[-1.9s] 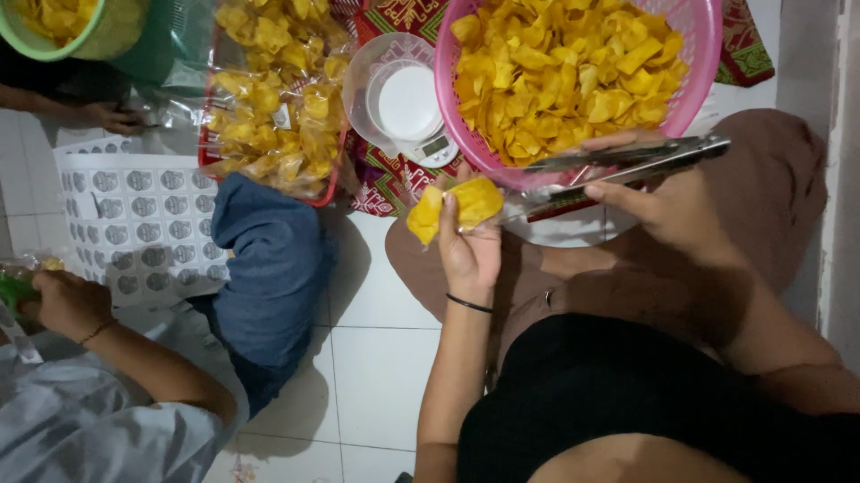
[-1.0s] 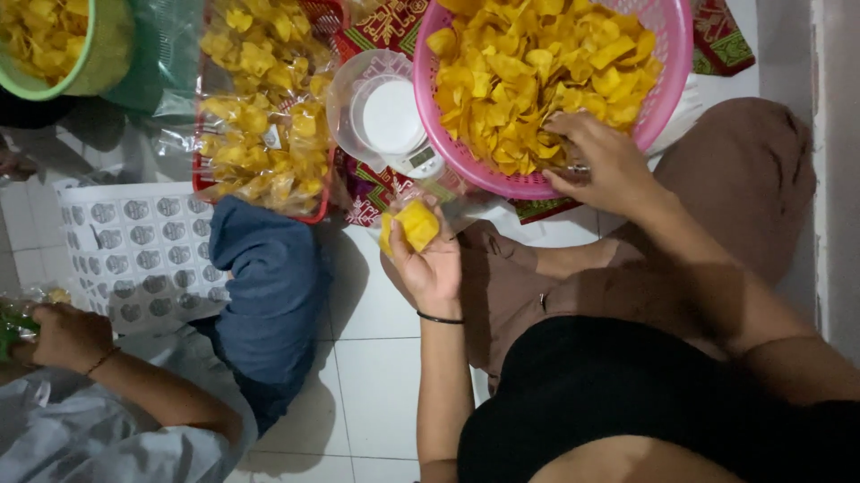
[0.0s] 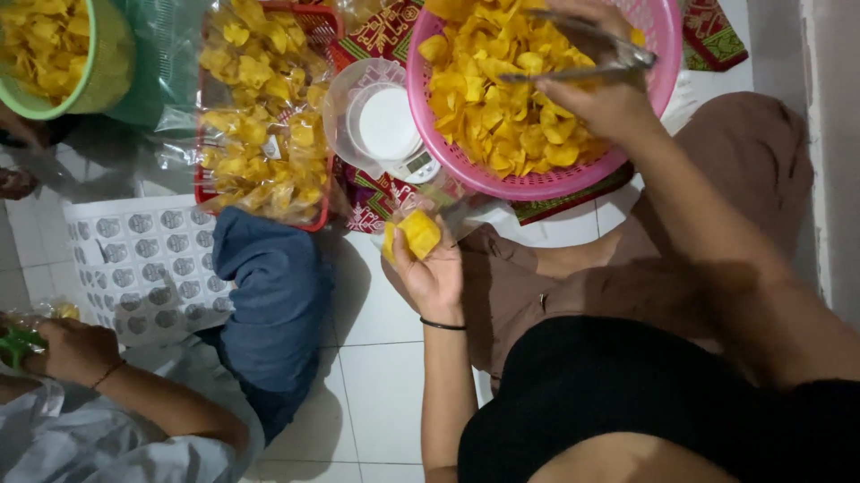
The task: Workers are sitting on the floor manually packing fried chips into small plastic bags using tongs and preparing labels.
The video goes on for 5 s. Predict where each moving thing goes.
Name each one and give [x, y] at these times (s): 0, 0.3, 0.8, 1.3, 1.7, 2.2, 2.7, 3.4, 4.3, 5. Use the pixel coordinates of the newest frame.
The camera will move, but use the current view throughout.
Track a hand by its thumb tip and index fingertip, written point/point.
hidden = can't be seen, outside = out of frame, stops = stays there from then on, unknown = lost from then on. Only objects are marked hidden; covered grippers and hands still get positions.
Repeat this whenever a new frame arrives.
metal tongs: [585, 56] [478, 14] [521, 12] [641, 82] [580, 126] [685, 124] [640, 172] [634, 197] [646, 191] [610, 108]
small clear bag with chips: [419, 232] [419, 234] [420, 235] [421, 235] [424, 233] [433, 229] [463, 231] [488, 245] [477, 225] [465, 233]
yellow fried chip: hidden hidden hidden hidden [526, 119] [532, 188] [524, 231] [534, 259] [502, 216] [479, 230]
left hand: [399, 232]/[405, 209] [399, 233]/[400, 215] [398, 234]/[401, 215] [402, 233]/[404, 215] [403, 233]/[405, 216] [410, 228]/[415, 213] [426, 224]/[432, 205] [446, 224]/[463, 199] [441, 223]/[446, 197] [427, 234]/[432, 207]
right hand: [536, 74]/[556, 5] [461, 37]/outside [533, 20]/[536, 8] [580, 102]/[593, 60] [547, 136]/[541, 102] [658, 176]/[639, 143] [624, 218]/[591, 192] [627, 240]/[587, 237] [630, 217]/[588, 201] [581, 128]/[594, 59]

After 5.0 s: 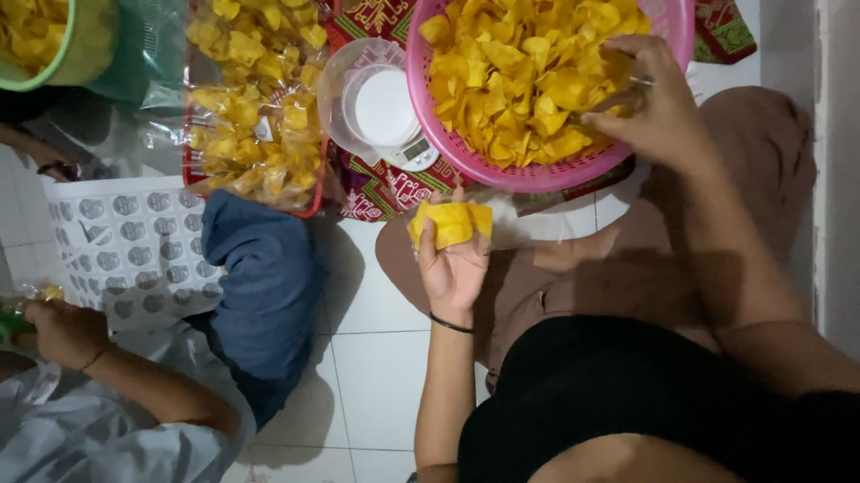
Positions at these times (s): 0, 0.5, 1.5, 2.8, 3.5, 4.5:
metal tongs: [621, 97] [583, 89] [628, 73] [694, 48] [601, 116] [707, 58]
right hand: [589, 117]/[607, 44] [570, 118]/[585, 47] [590, 106]/[613, 35] [633, 85]/outside [579, 134]/[574, 107] [642, 89]/[662, 41]

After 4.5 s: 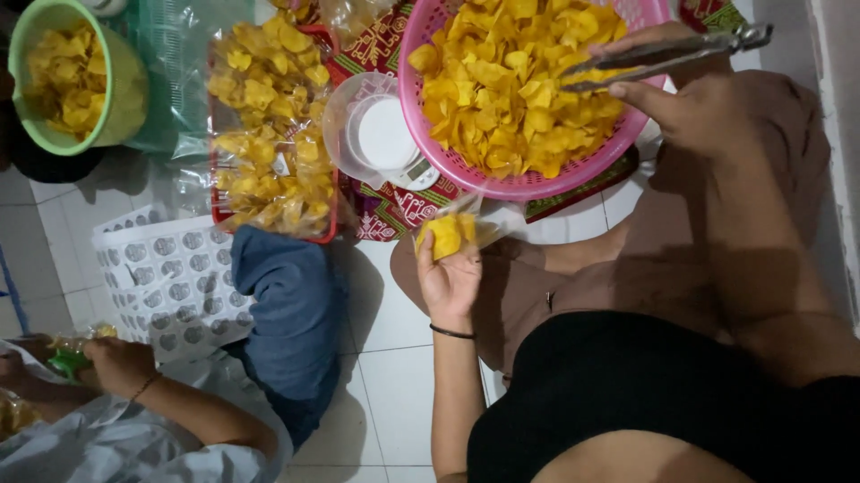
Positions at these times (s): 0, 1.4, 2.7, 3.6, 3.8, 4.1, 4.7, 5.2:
metal tongs: [665, 59] [691, 95] [675, 154] [657, 161] [651, 164] [616, 160] [688, 200] [713, 130]
small clear bag with chips: [454, 232] [452, 234] [462, 233] [470, 227] [479, 225] [473, 223] [513, 211] [390, 160]
yellow fried chip: [466, 227] [466, 227] [470, 227] [470, 223] [479, 222] [482, 218] hidden hidden
yellow fried chip: hidden [526, 162] [534, 204] [502, 206] [505, 220] [506, 214] [523, 217] [411, 179]
left hand: [430, 235]/[434, 218] [427, 237]/[437, 218] [423, 237]/[430, 209] [429, 236]/[441, 208] [437, 232]/[450, 203] [451, 234]/[454, 210] [477, 226]/[504, 205] [372, 163]/[379, 162]
right hand: [609, 95]/[619, 49] [629, 154]/[620, 118] [632, 208]/[609, 182] [618, 204]/[593, 175] [615, 218]/[589, 184] [597, 206]/[562, 166] [650, 231]/[608, 207] [675, 173]/[660, 115]

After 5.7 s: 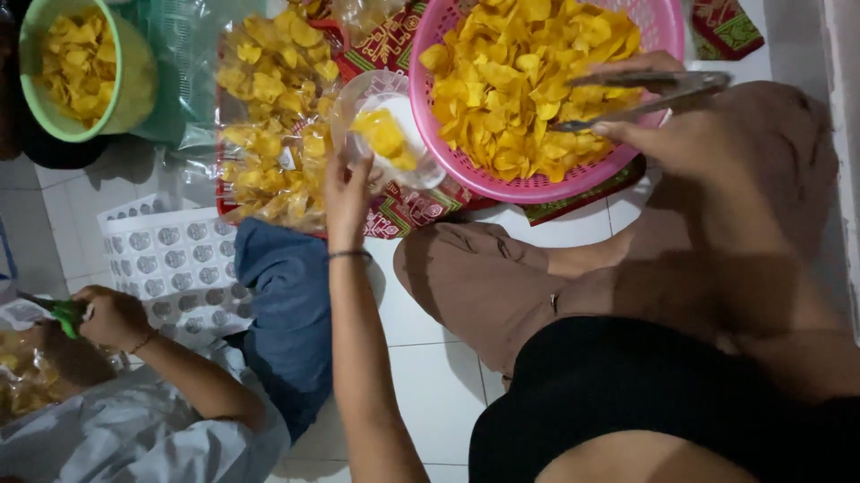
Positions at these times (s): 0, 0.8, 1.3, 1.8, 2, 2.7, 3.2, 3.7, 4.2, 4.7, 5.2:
metal tongs: [645, 98] [605, 109] [606, 112] [603, 109] [601, 108] [597, 108] [598, 107] [602, 112] [600, 113] [595, 106] [600, 112]
left hand: [366, 158]/[348, 142] [481, 204]/[442, 175] [477, 200]/[441, 175] [482, 199]/[445, 174] [480, 203]/[443, 174] [477, 208]/[443, 177] [483, 207]/[443, 177] [480, 189]/[452, 176] [481, 188]/[453, 181] [480, 199]/[436, 178] [470, 198]/[431, 176]
right hand: [605, 130]/[611, 75] [569, 126]/[591, 67] [568, 128]/[593, 69] [571, 126]/[592, 64] [571, 127]/[592, 66] [567, 130]/[591, 65] [571, 131]/[591, 66] [573, 132]/[595, 66] [569, 130]/[592, 68] stops

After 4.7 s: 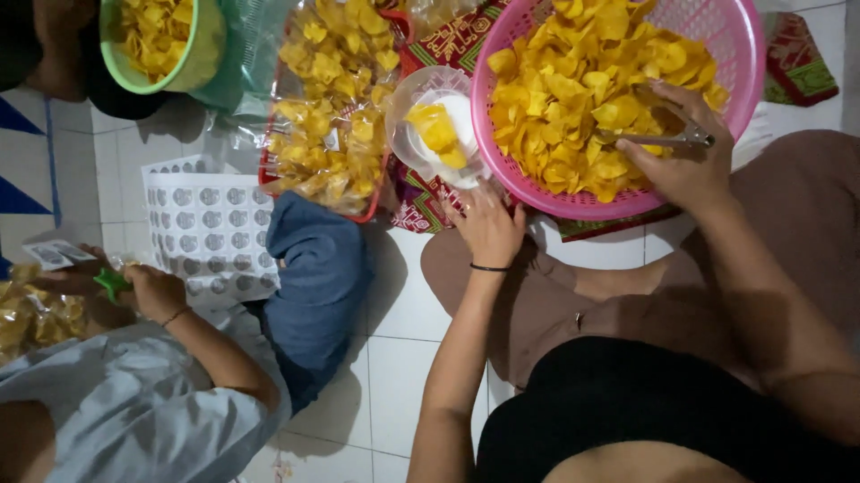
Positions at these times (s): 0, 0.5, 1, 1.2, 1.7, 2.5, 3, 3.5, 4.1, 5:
metal tongs: [658, 127] [662, 134] [658, 135] [657, 133] [654, 133] [661, 131] [659, 130] [681, 136] [608, 228] [748, 67]
small clear bag with chips: [438, 133] [438, 133] [438, 133] [438, 133] [438, 133] [317, 111] [344, 136] [341, 123] stops
left hand: [520, 206]/[480, 179] [510, 203]/[476, 176] [513, 224]/[489, 197] [506, 223]/[479, 195] [498, 220]/[478, 195] [305, 145]/[264, 110] [363, 164]/[348, 153] [477, 215]/[424, 177] [534, 252]/[491, 189] [496, 247]/[498, 216]
right hand: [623, 142]/[657, 84] [622, 146]/[658, 90] [621, 149]/[655, 94] [621, 147]/[655, 93] [618, 150]/[651, 95] [625, 147]/[661, 94] [626, 145]/[660, 88] [632, 148]/[692, 75] [691, 247]/[603, 202] [727, 74]/[731, 81]

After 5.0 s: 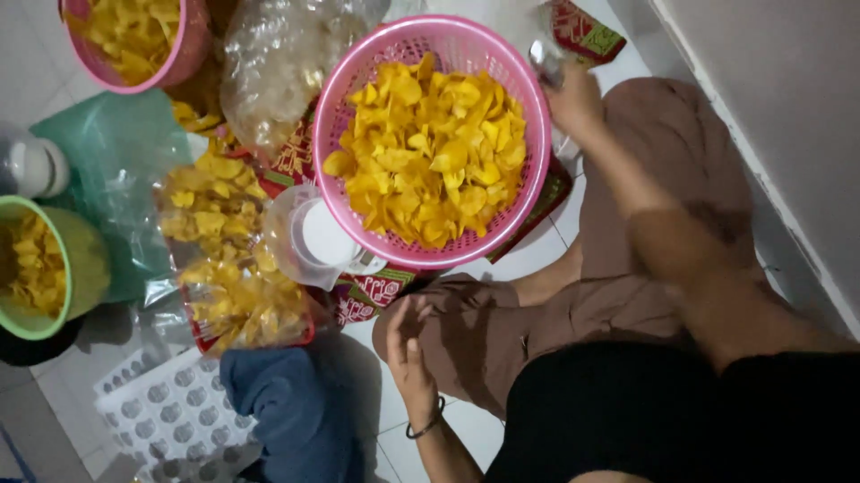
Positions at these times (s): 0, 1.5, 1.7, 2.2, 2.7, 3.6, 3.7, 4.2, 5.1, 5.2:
metal tongs: [548, 64] [546, 54] [591, 32] [643, 43] [621, 132] [623, 93] [598, 58] [582, 70] [513, 195] [518, 177]
empty small clear plastic bag: hidden hidden hidden [519, 118] [489, 218] [545, 261] [523, 269] [478, 272] [469, 247] [470, 259]
pack of empty plastic bags: [564, 134] [564, 134] [564, 134] [579, 125] [565, 134] [569, 144] [558, 98] [560, 98] [564, 114] [564, 114]
left hand: [414, 336]/[409, 300] [427, 331]/[416, 307] [423, 335]/[414, 310] [502, 255]/[433, 197] [481, 241]/[481, 225] [541, 275]/[548, 271] [509, 274]/[515, 268] [472, 291]/[473, 279] [492, 283]/[489, 282] [465, 279]/[475, 282]
right hand: [536, 78]/[544, 79] [531, 64]/[543, 58] [569, 23]/[583, 8] [571, 64]/[590, 16] [587, 138]/[589, 153] [591, 103]/[597, 109] [562, 60]/[577, 35] [554, 43]/[551, 47] [498, 236]/[494, 223] [497, 219]/[494, 208]

